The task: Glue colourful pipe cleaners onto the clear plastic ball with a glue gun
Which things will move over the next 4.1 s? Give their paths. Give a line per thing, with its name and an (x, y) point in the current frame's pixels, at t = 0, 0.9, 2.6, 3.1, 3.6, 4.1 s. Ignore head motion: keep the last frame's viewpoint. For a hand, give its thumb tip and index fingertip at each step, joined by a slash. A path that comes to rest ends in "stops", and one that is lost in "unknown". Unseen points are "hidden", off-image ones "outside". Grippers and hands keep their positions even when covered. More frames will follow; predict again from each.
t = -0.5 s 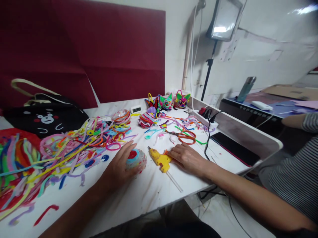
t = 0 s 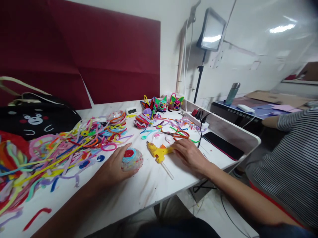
left hand: (135, 168)/(130, 144) (131, 155)/(124, 138) (119, 147)/(116, 137) (116, 144)/(114, 137) (112, 140)/(111, 138) (112, 141)/(112, 143)
right hand: (173, 151)/(170, 150) (175, 143)/(172, 146) (165, 132)/(164, 128) (183, 122)/(183, 118) (201, 152)/(199, 155) (195, 145)/(194, 140)

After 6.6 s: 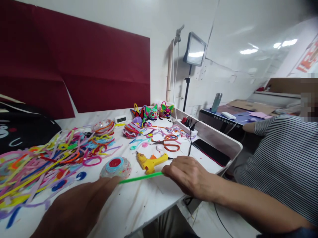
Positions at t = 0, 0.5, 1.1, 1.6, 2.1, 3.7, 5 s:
green pipe cleaner: (142, 178) (114, 158) (100, 149) (113, 150) (121, 138) (122, 147) (122, 147)
right hand: (170, 174)/(163, 179) (159, 134)/(159, 130) (158, 130)/(158, 127) (156, 142)/(153, 144) (158, 144)/(154, 144) (158, 145)/(153, 146) (161, 138)/(157, 139)

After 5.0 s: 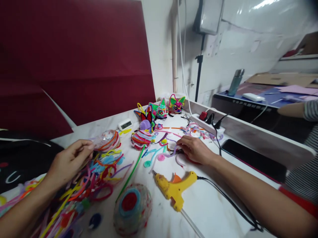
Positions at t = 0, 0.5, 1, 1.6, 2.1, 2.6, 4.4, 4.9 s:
cat-head ornament with red and black ears: (145, 127) (145, 127) (144, 126) (141, 127) (129, 112) (124, 113) hidden (139, 122)
left hand: (95, 146)/(92, 147) (123, 139)/(124, 137) (145, 123)/(141, 121) (142, 124)/(138, 122) (127, 112)/(127, 112) (118, 109)/(121, 110) unknown
right hand: (180, 145)/(175, 147) (180, 142)/(175, 142) (181, 145)/(175, 146) (181, 144)/(176, 146) (181, 144)/(177, 146) (181, 147)/(179, 150) (180, 153)/(176, 155) (180, 150)/(174, 152)

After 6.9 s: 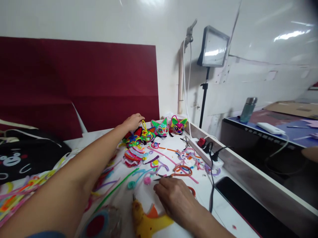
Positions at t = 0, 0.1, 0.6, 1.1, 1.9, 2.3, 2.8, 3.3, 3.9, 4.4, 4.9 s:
left hand: (144, 124)/(144, 119) (145, 124)/(144, 119) (146, 125)/(147, 121) (148, 137)/(150, 129) (148, 131)/(147, 127) (148, 131)/(147, 127) (148, 129)/(146, 126) (142, 113)/(140, 113) (72, 169)/(81, 165) (30, 201)/(43, 191) (26, 208)/(44, 192)
right hand: (161, 193)/(158, 198) (161, 194)/(157, 200) (161, 197)/(156, 201) (156, 197)/(156, 202) (151, 200)/(154, 203) (151, 201)/(154, 202) (153, 200)/(155, 202) (160, 196)/(157, 198) (166, 189)/(160, 189) (167, 185)/(160, 185) (164, 192)/(157, 194)

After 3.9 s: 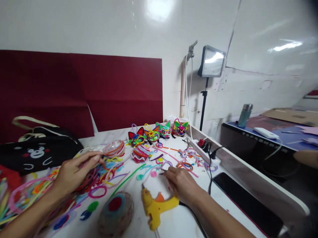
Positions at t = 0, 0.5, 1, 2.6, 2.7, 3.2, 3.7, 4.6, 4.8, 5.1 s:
pink pipe cleaner: hidden hidden hidden hidden hidden (47, 175) (46, 168) (45, 137) (44, 131) (61, 136)
left hand: (97, 158)/(102, 156) (66, 181)/(73, 175) (60, 188)/(71, 178) unknown
right hand: (171, 180)/(165, 181) (172, 178)/(165, 178) (169, 182)/(163, 185) (168, 184)/(166, 190) (168, 184)/(166, 190) (170, 187)/(165, 191) (169, 188)/(165, 193) stops

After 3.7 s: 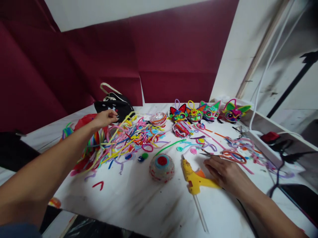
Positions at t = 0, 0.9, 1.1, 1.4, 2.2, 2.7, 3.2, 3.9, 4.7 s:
pink pipe cleaner: (116, 120) (115, 97) (115, 92) (123, 98) (122, 86) (143, 107) (160, 146) (163, 175) (166, 172)
left hand: (118, 119)/(117, 117) (109, 97)/(108, 96) (109, 86)/(108, 86) (116, 87)/(116, 87) (114, 90)/(111, 93) (138, 109)/(134, 113) (145, 146)/(143, 151) (131, 175)/(138, 175) unknown
right hand: (210, 165)/(204, 168) (208, 166)/(202, 168) (207, 165)/(202, 168) (207, 165)/(201, 168) (207, 162)/(201, 164) (170, 149)/(171, 125) (173, 154)/(179, 159) (200, 186)/(193, 191) (215, 185)/(212, 192)

